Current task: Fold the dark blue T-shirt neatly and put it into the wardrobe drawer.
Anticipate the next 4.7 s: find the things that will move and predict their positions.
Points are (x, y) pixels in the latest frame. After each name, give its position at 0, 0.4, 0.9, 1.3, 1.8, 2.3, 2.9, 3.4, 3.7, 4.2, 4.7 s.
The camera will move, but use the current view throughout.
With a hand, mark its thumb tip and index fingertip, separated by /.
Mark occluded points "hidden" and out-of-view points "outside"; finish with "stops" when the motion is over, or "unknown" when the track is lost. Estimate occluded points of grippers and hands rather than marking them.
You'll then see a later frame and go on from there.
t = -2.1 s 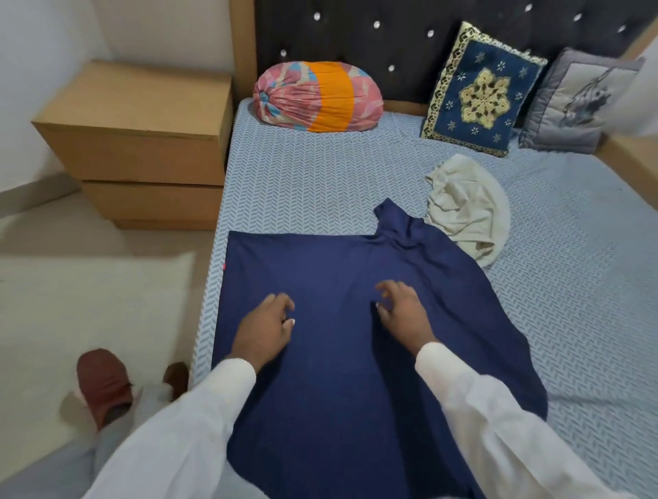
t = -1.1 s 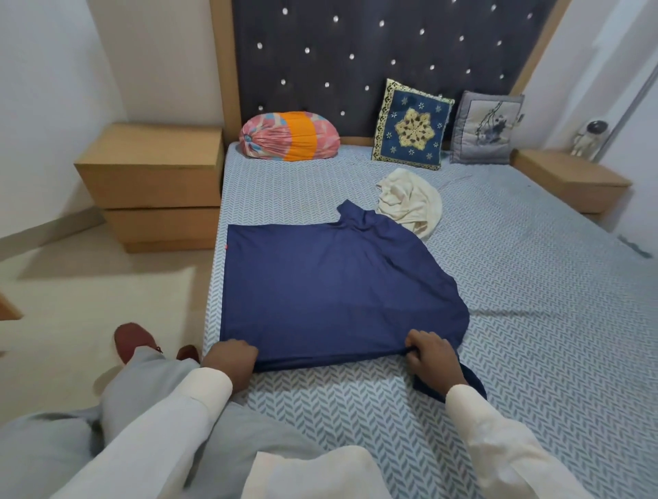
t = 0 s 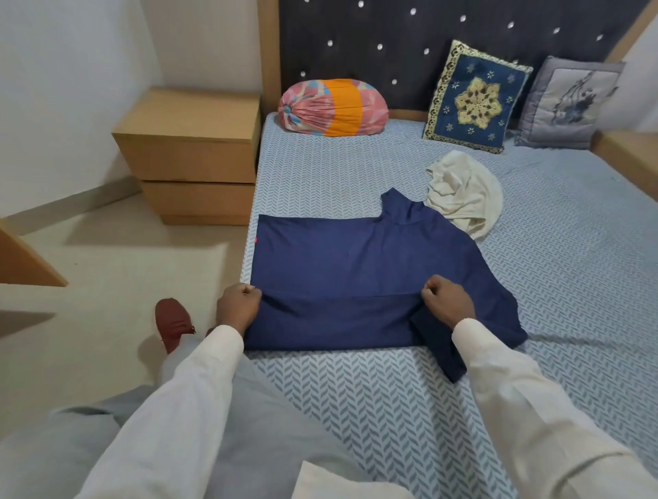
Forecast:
left hand: (254, 293)/(259, 296) (264, 297)/(256, 281) (360, 328)/(365, 313) (335, 301)/(333, 289) (289, 295)/(285, 290) (272, 284)/(271, 282) (348, 320)/(348, 289) (348, 319)/(347, 287) (348, 319)/(348, 287) (347, 323)/(346, 287) (307, 283)/(295, 282)
right hand: (428, 291)/(430, 297) (415, 290)/(428, 280) (452, 333)/(450, 335) (496, 273)/(502, 271) (460, 281)/(459, 264) (424, 280)/(420, 276) (459, 272)/(470, 266) (450, 241)/(455, 244) (470, 257)/(479, 251) (447, 289)/(450, 281) (443, 266)/(448, 257)

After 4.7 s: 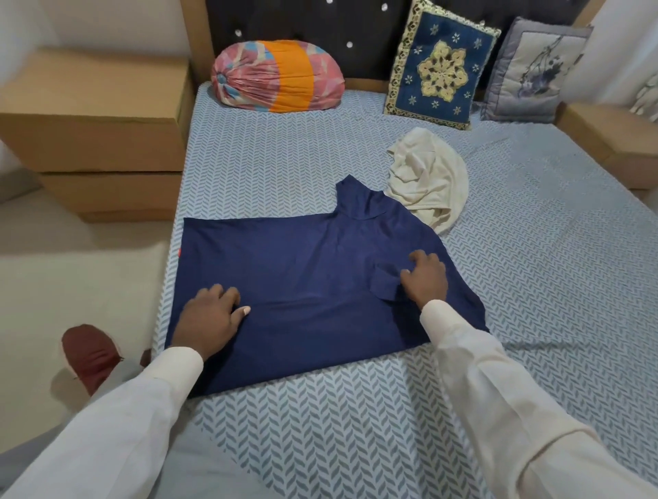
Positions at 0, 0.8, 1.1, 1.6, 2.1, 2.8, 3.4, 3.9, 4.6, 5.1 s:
dark blue T-shirt: (327, 288) (309, 293) (327, 306) (331, 310) (330, 310) (333, 309) (332, 314) (326, 317) (334, 320) (334, 312)
left hand: (245, 308)/(231, 307) (189, 233)/(194, 230) (178, 295)/(186, 293) (260, 307)/(257, 276) (307, 332)/(287, 292) (308, 332)/(288, 292) (308, 319)/(288, 288) (262, 307)/(233, 270) (189, 337)/(171, 319) (182, 375)/(171, 377)
right hand: (407, 273)/(413, 260) (357, 223)/(356, 220) (375, 278)/(376, 271) (344, 286)/(349, 264) (438, 270)/(462, 270) (434, 246)/(431, 244) (402, 259)/(403, 258) (413, 263)/(435, 252) (320, 296)/(324, 295) (165, 313)/(200, 287)

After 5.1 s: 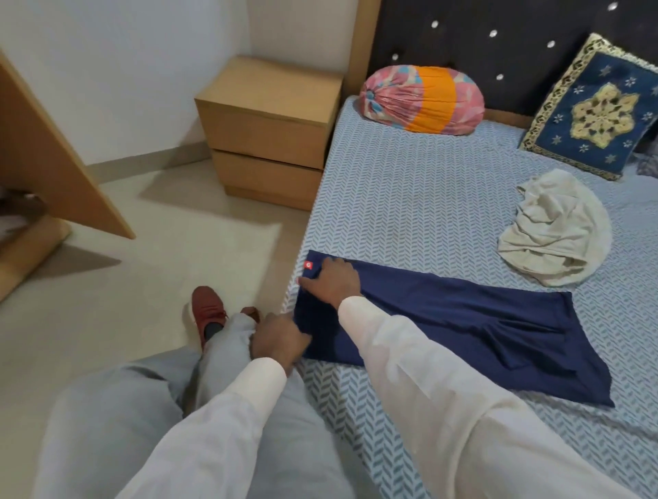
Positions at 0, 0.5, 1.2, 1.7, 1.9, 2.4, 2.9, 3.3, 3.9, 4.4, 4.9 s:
dark blue T-shirt: (447, 324) (472, 328) (481, 331) (466, 325) (421, 306) (409, 330) (454, 331) (458, 333) (454, 334) (459, 323) (363, 316)
left hand: (305, 334)/(295, 333) (338, 337)/(336, 311) (351, 339)/(331, 325) (330, 333)/(327, 339) (278, 300)/(269, 307) (339, 336)/(349, 311) (386, 366)/(403, 330) (393, 364)/(401, 324) (407, 349)/(393, 324) (402, 357)/(391, 354) (295, 307)/(296, 299)
right hand: (301, 280)/(326, 267) (332, 274)/(338, 270) (365, 278)/(375, 269) (334, 282)/(336, 247) (294, 253)/(294, 253) (382, 294)/(392, 263) (511, 335)/(503, 302) (504, 354)/(521, 311) (518, 380)/(532, 343) (404, 282)/(409, 267) (346, 245)/(352, 233)

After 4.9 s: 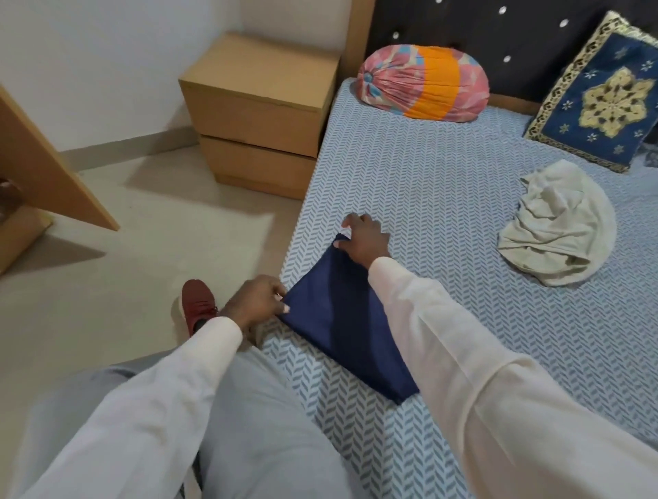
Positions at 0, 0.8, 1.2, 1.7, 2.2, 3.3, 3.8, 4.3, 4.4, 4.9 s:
dark blue T-shirt: (355, 319) (368, 312) (371, 308) (480, 390) (419, 363) (408, 355) (408, 352) (349, 307) (317, 281) outside
left hand: (282, 310)/(284, 302) (406, 404)/(404, 369) (394, 395)/(399, 379) (355, 323)/(367, 313) (363, 282)/(362, 275) (360, 337)/(356, 317) (371, 337)/(361, 294) (319, 293)/(329, 245) (287, 271)/(298, 221) outside
right hand: (338, 243)/(344, 229) (448, 305)/(429, 304) (448, 297)/(438, 292) (562, 324)/(574, 317) (471, 298)/(482, 296) (439, 339)/(450, 332) (444, 347)/(447, 304) (406, 300)/(407, 252) (380, 278)/(384, 230) outside

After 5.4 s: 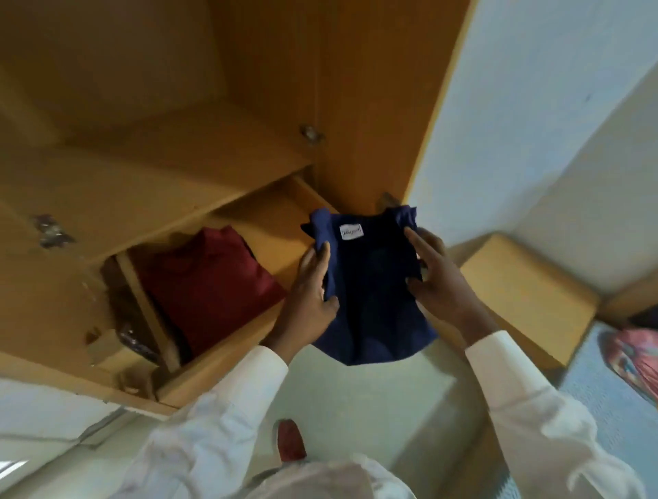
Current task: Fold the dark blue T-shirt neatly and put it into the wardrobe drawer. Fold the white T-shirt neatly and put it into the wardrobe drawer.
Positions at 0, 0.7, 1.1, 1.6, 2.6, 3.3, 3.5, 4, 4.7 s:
dark blue T-shirt: (368, 288) (297, 228) (292, 240) (291, 242) (292, 250) hidden hidden hidden hidden
left hand: (332, 297)/(325, 242) (279, 248)/(258, 223) (278, 264)/(268, 238) (286, 276)/(292, 263) (350, 342)/(354, 335) outside/(388, 497) (389, 494)/(395, 488) outside outside
right hand: (415, 283)/(407, 232) (318, 215)/(305, 194) (317, 246)/(311, 221) (313, 267)/(306, 254) (373, 335)/(369, 318) (407, 495)/(400, 478) (418, 490)/(413, 476) outside outside

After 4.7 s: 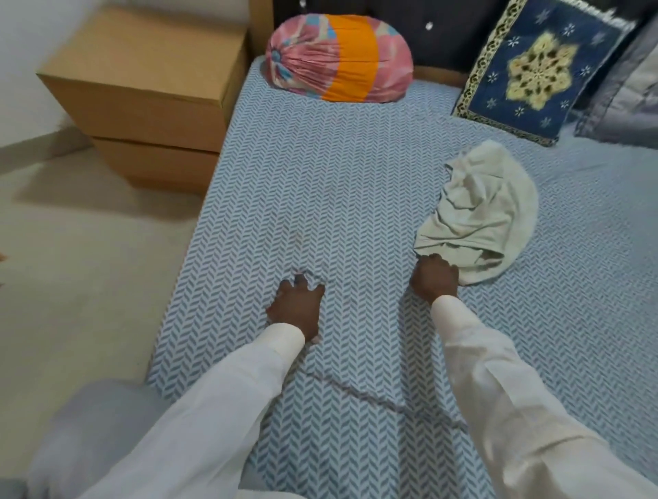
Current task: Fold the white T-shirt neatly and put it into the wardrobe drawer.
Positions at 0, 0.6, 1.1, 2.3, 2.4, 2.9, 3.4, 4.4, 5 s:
white T-shirt: (481, 213) (381, 271) (274, 324) (280, 324) (277, 324) (299, 178) (342, 278) (332, 289) (327, 281)
left hand: (315, 337)/(320, 284) (285, 350)/(271, 297) (98, 311)/(136, 313) (223, 316)/(220, 311) (247, 392)/(223, 350) (205, 117)/(209, 90) (235, 311)/(246, 280) (198, 318)/(205, 294) (180, 305)/(178, 302)
right hand: (418, 273)/(422, 265) (257, 318)/(249, 309) (187, 387)/(195, 321) (331, 340)/(325, 332) (320, 345)/(309, 331) (458, 170)/(415, 142) (463, 358)/(485, 363) (260, 351)/(255, 345) (416, 391)/(429, 369)

